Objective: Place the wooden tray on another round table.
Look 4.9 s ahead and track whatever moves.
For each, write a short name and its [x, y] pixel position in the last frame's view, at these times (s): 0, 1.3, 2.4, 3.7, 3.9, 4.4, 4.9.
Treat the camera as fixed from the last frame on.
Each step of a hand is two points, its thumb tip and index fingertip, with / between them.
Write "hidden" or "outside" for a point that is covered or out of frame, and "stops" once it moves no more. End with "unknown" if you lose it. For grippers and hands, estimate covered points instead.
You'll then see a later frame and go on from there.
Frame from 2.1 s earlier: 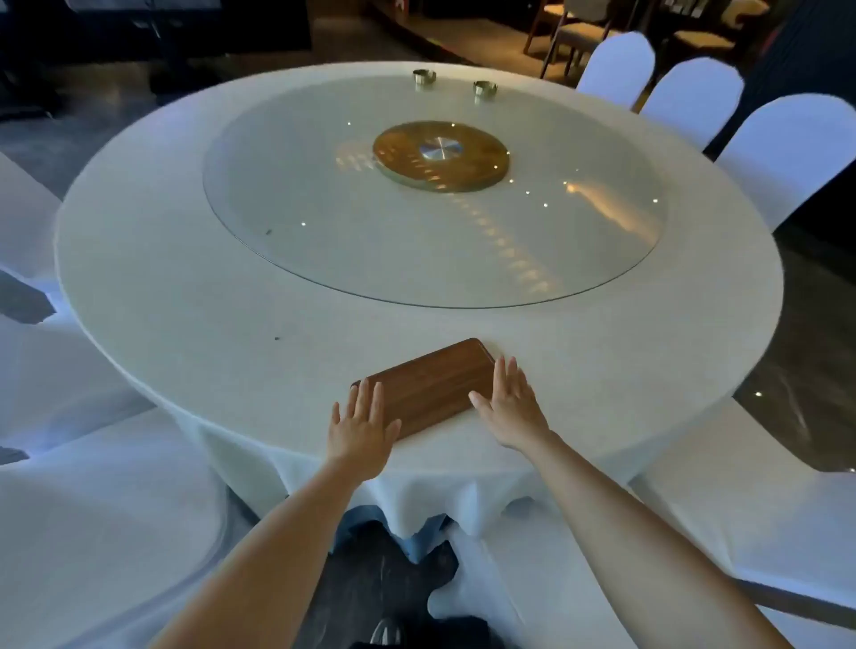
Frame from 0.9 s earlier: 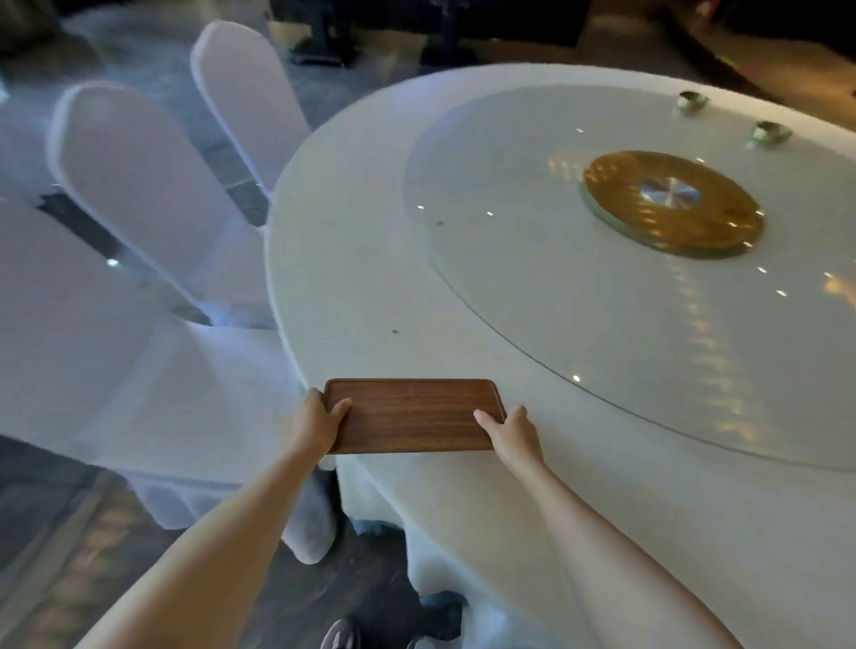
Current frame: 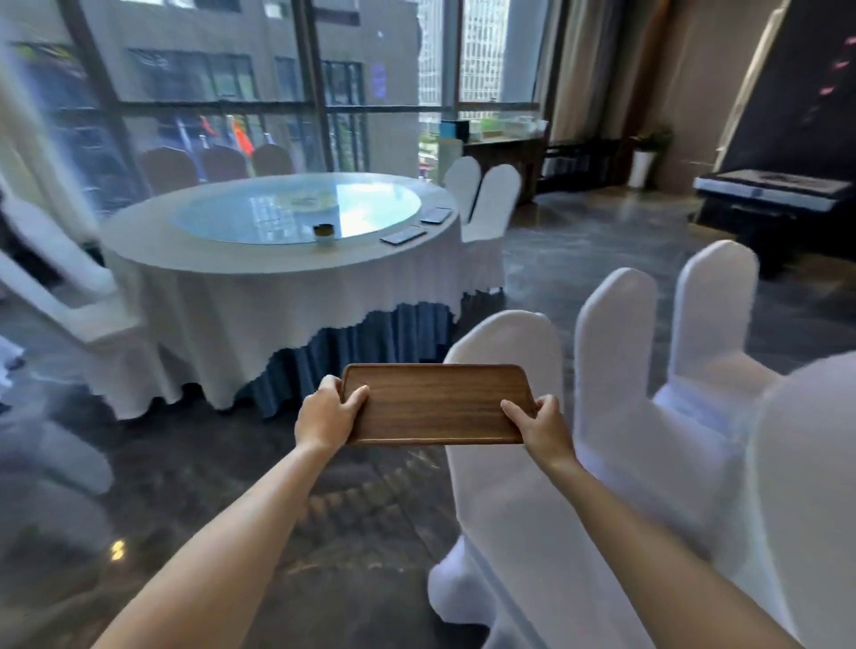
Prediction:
brown wooden tray: [436, 403] [369, 246] [411, 225] stops
left hand: [362, 382]/[342, 389] [339, 240]/[329, 247] [387, 230]/[382, 239] [380, 240]/[378, 247] [376, 235]/[377, 242] [405, 215]/[406, 218] [427, 221]/[424, 231]
right hand: [501, 399]/[525, 406] [398, 241]/[412, 249] [430, 216]/[434, 222] [420, 229]/[424, 231] [419, 226]/[424, 229] [432, 207]/[436, 213] [444, 203]/[447, 210]

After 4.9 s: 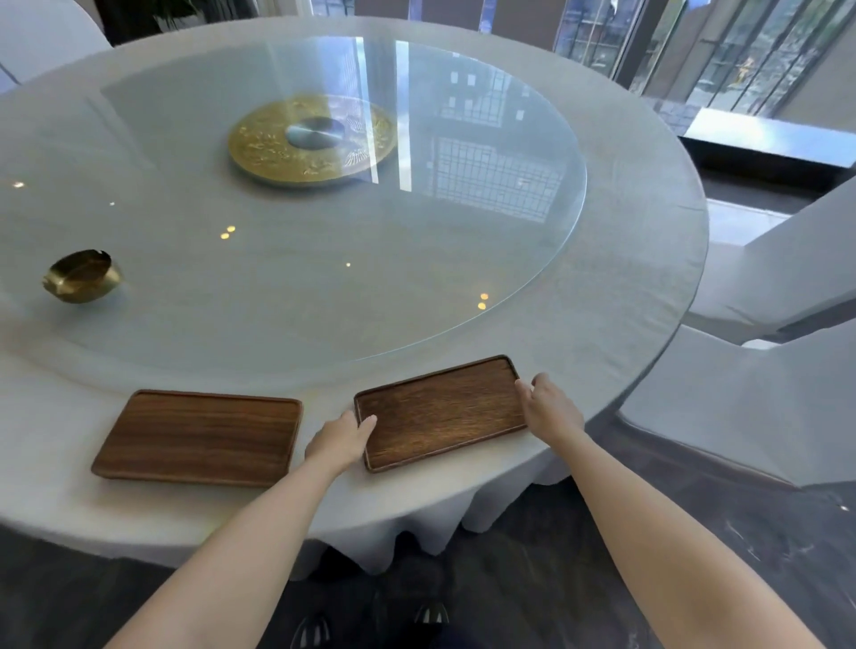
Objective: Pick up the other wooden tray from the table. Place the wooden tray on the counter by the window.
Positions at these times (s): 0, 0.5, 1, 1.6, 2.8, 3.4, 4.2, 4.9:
dark brown wooden tray: [441, 412] [440, 411] [372, 400] [215, 424] [209, 434] [209, 443] [492, 446] outside
left hand: [369, 414]/[349, 428] [363, 416]/[348, 428] [279, 388]/[273, 405] [118, 407]/[117, 420] [128, 412]/[127, 424] [154, 437]/[140, 452] [439, 407]/[410, 408] outside
right hand: [521, 377]/[533, 393] [517, 384]/[531, 404] [462, 380]/[470, 411] [307, 408]/[324, 432] [288, 428]/[307, 443] [266, 446]/[282, 461] [573, 499]/[584, 510] outside

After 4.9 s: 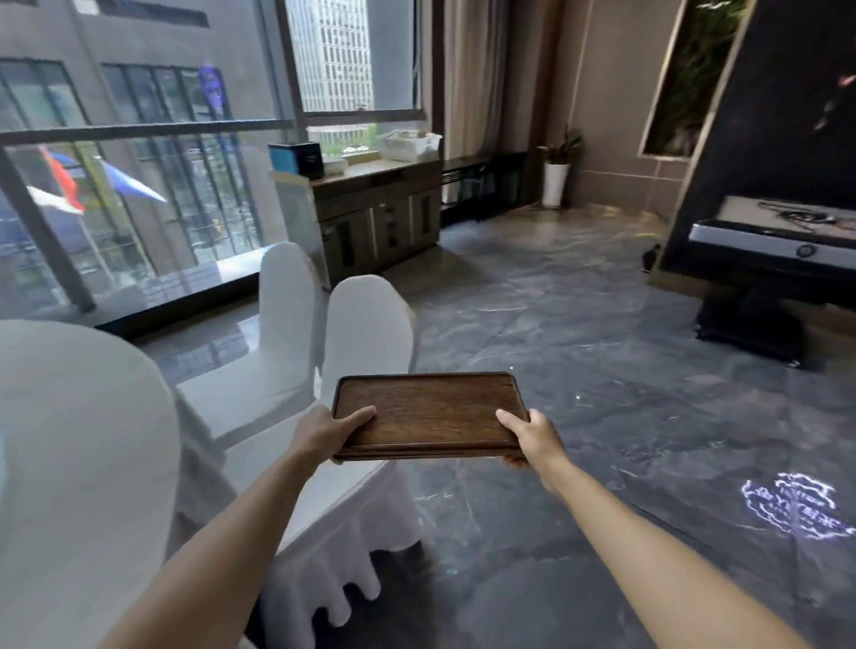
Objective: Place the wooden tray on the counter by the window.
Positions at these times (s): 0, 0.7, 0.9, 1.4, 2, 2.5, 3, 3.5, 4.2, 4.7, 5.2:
dark brown wooden tray: [428, 413] [481, 262] [482, 251] [474, 208] [450, 179] [436, 166] [416, 161] [394, 159] [367, 157] [356, 163] [352, 165]
left hand: [375, 408]/[353, 437] [452, 257]/[438, 271] [457, 245]/[445, 257] [455, 205]/[446, 217] [436, 178]/[429, 185] [425, 165]/[419, 174] [405, 161]/[401, 167] [385, 158]/[382, 165] [360, 157]/[358, 162] [349, 163]/[344, 169] [346, 165]/[341, 171]
right hand: [496, 410]/[504, 421] [519, 260]/[520, 264] [515, 249]/[516, 253] [499, 204]/[499, 206] [468, 177]/[468, 177] [451, 161]/[450, 161] [428, 158]/[427, 158] [404, 156]/[403, 157] [376, 156]/[377, 157] [365, 159]/[365, 160] [361, 161]/[362, 165]

